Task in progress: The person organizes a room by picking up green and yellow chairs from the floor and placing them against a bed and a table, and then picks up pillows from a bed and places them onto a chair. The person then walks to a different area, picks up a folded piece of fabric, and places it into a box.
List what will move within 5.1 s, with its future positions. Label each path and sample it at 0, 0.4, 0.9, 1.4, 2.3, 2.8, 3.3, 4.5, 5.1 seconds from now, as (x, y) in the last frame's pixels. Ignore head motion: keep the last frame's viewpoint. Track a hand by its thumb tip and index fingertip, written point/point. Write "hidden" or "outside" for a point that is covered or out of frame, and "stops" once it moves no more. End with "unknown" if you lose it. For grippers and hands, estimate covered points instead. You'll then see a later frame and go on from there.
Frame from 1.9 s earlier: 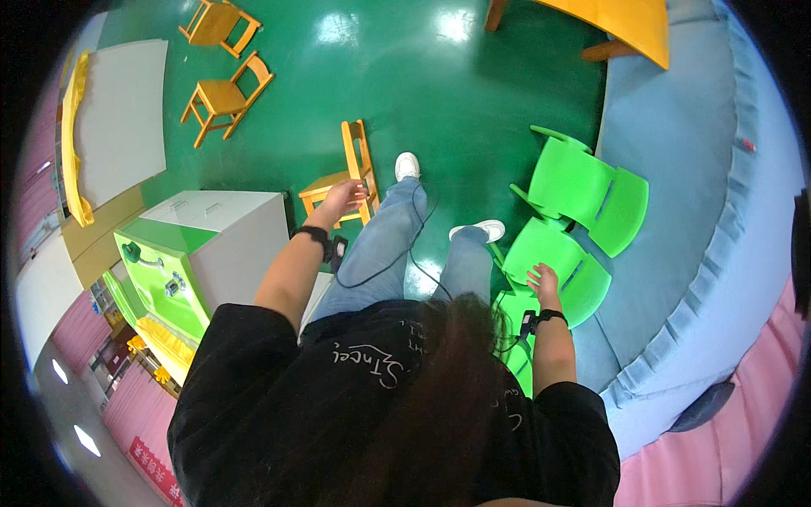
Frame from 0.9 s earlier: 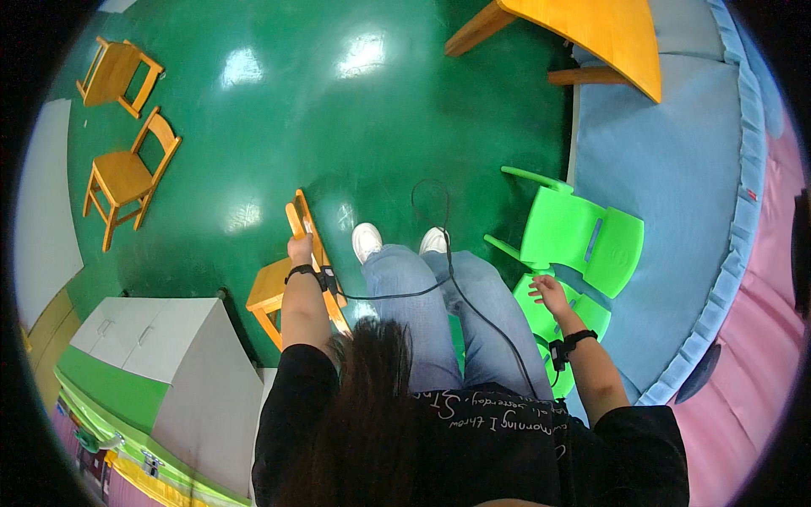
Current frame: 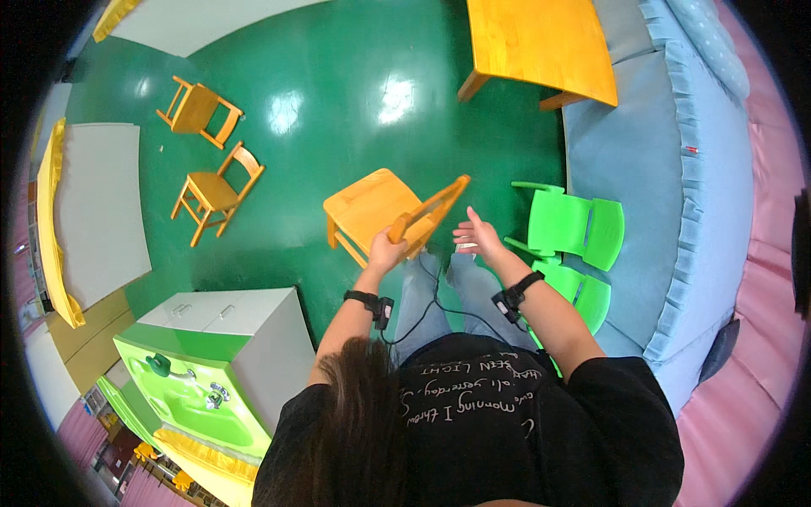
yellow wooden chair: (387, 215) (440, 190) (521, 129) (554, 120) (546, 112) (549, 106) (552, 105) (538, 105) (538, 105)
left hand: (406, 242)/(402, 235) (452, 226)/(452, 212) (477, 190)/(475, 188) (496, 164)/(494, 163) (447, 194)/(445, 192) (463, 203)/(461, 202) (475, 187)/(472, 188) (341, 277)/(343, 272) (264, 271)/(269, 265)
right hand: (469, 211)/(461, 227) (493, 193)/(480, 196) (540, 154)/(530, 153) (587, 145)/(574, 144) (564, 118)/(556, 115) (559, 103)/(553, 103) (564, 103)/(561, 99) (522, 125)/(516, 125) (405, 65)/(401, 66)

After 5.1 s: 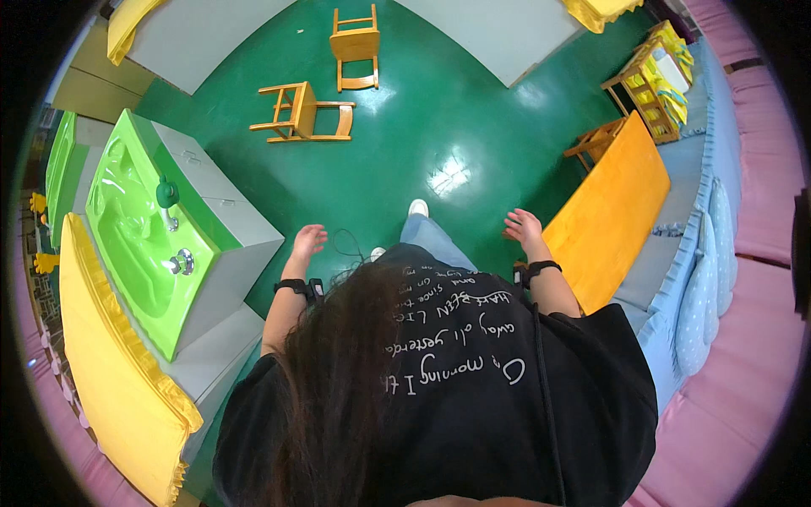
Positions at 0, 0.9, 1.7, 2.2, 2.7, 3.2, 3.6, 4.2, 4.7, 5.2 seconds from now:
left hand: (317, 227)/(322, 226) (316, 205)/(320, 206) (374, 219)/(373, 220) (388, 225)/(391, 225) (398, 226)/(401, 225) (337, 206)/(341, 206) (334, 228)/(338, 230) (341, 223)/(342, 224) (292, 222)/(297, 219) (256, 168)/(262, 166)
right hand: (520, 213)/(515, 209) (567, 309)/(567, 303) (535, 386)/(537, 382) (510, 383)/(512, 379) (499, 374)/(500, 370) (497, 359)/(496, 352) (497, 391)/(498, 384) (506, 383)/(505, 377) (501, 261)/(498, 256) (470, 132)/(467, 130)

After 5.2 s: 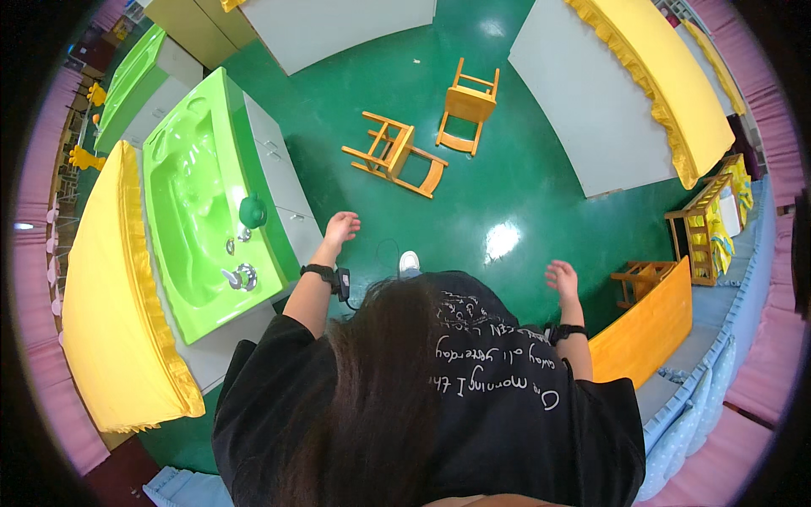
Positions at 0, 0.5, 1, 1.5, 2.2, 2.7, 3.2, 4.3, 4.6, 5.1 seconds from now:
yellow wooden chair: (398, 153) (398, 153) (398, 153) (398, 153) (387, 166) (386, 164) (389, 141) (418, 163) (443, 154) (498, 155)
yellow wooden chair: (468, 106) (468, 106) (468, 106) (468, 106) (469, 106) (474, 110) (478, 105) (540, 133) (564, 168) (596, 249)
left hand: (351, 218)/(357, 217) (381, 174)/(384, 175) (416, 166)/(419, 168) (404, 171)/(406, 172) (424, 184)/(424, 188) (433, 187)/(421, 192) (431, 177)/(419, 168) (416, 188)/(415, 189) (433, 180)/(433, 183) (480, 167)/(477, 168)
right hand: (555, 267)/(553, 263) (568, 195)/(564, 194) (540, 134)/(537, 134) (490, 140)/(487, 138) (467, 152)/(463, 139) (470, 158)/(469, 145) (482, 154)/(480, 147) (534, 170)/(532, 170) (550, 207)/(547, 206) (564, 268)/(561, 265)

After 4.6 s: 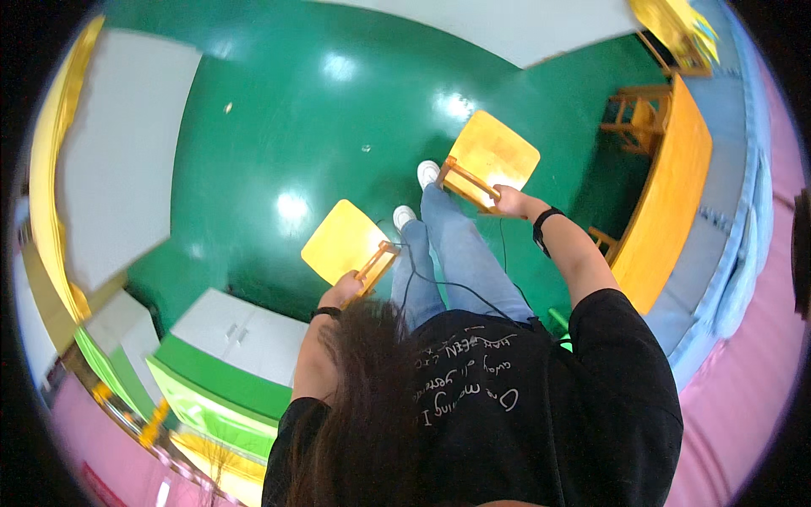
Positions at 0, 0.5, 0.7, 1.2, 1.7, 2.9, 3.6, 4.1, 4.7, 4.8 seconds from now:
yellow wooden chair: (350, 247) (409, 197) (457, 170) (580, 147) (640, 153) (612, 130) (622, 133) (631, 120) (661, 109) (659, 104)
yellow wooden chair: (490, 158) (578, 223) (594, 225) (608, 232) (616, 229) (623, 185) (621, 204) (616, 199) (637, 203) (637, 197)
left hand: (366, 282)/(369, 276) (393, 239)/(392, 233) (431, 212)/(427, 205) (542, 164)/(536, 160) (613, 145)/(605, 142) (598, 130)/(590, 128) (603, 129)/(595, 128) (615, 121)/(605, 121) (639, 106)/(631, 107) (638, 104)/(630, 104)
right hand: (504, 203)/(498, 197) (557, 259)/(552, 250) (570, 259)/(567, 249) (587, 260)/(585, 249) (602, 245)/(600, 236) (622, 203)/(621, 196) (625, 201)/(620, 204) (628, 210)/(627, 208) (650, 181)/(647, 180) (651, 174)/(648, 173)

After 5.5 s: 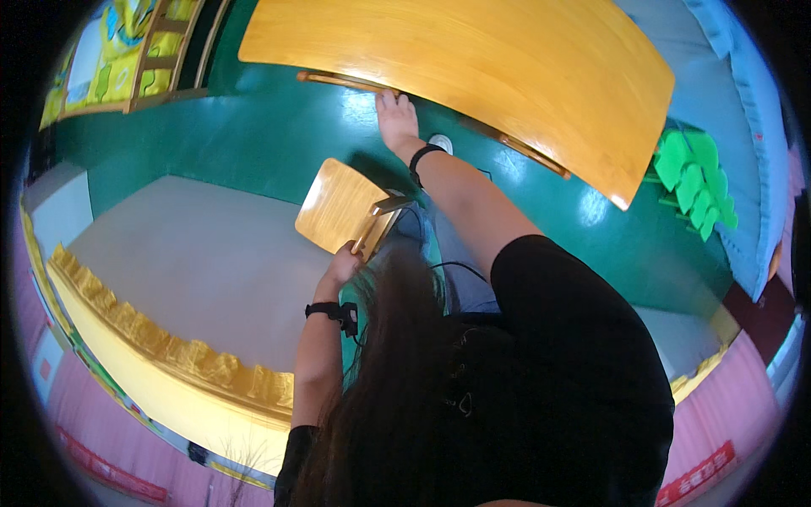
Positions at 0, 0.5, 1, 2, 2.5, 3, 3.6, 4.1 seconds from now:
yellow wooden chair: (347, 210) (341, 218) (351, 219) (340, 223) (341, 221) (334, 213) (263, 173) (231, 182)
yellow wooden chair: (352, 84) (339, 88) (341, 91) (360, 100) (415, 110) (400, 103) stops
left hand: (354, 260)/(355, 252) (352, 259)/(355, 249) (370, 265)/(372, 260) (366, 265)/(365, 258) (367, 261)/(366, 256) (354, 258)/(355, 251) (295, 213)/(297, 204) (251, 205)/(256, 202)
right hand: (373, 113)/(369, 97) (379, 113)/(382, 99) (380, 99)/(398, 99) (371, 100)/(368, 95) (432, 109)/(426, 103) (438, 117)/(434, 113) (409, 84)/(403, 87) (402, 42)/(399, 46)

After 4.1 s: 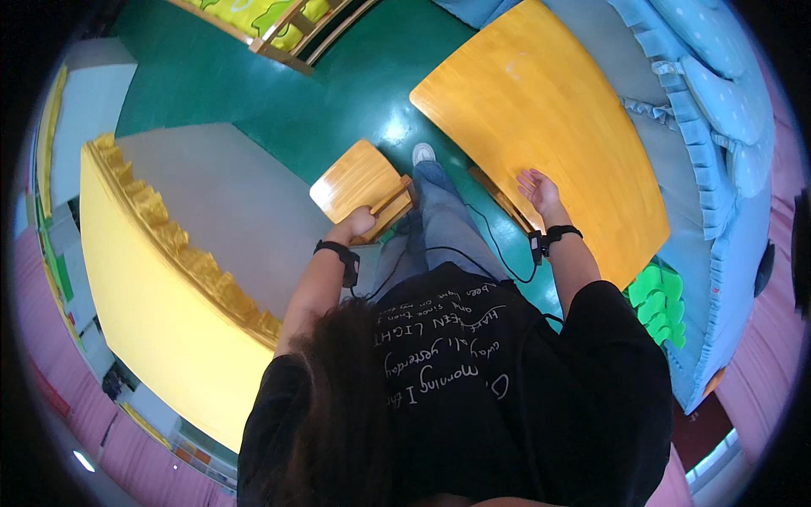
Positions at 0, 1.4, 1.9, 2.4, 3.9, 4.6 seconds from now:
yellow wooden chair: (361, 189) (384, 59) (420, 45) (430, 22) (473, 23) (473, 36)
left hand: (375, 218)/(374, 215) (344, 67)/(353, 70) (372, 45)/(373, 47) (385, 19)/(386, 24) (463, 16)/outside (464, 39)/(482, 35)
right hand: (537, 175)/(530, 171) (572, 335)/(570, 325) (552, 339)/(550, 329) (491, 279)/(491, 270) (342, 242)/(346, 235) (354, 237)/(356, 231)

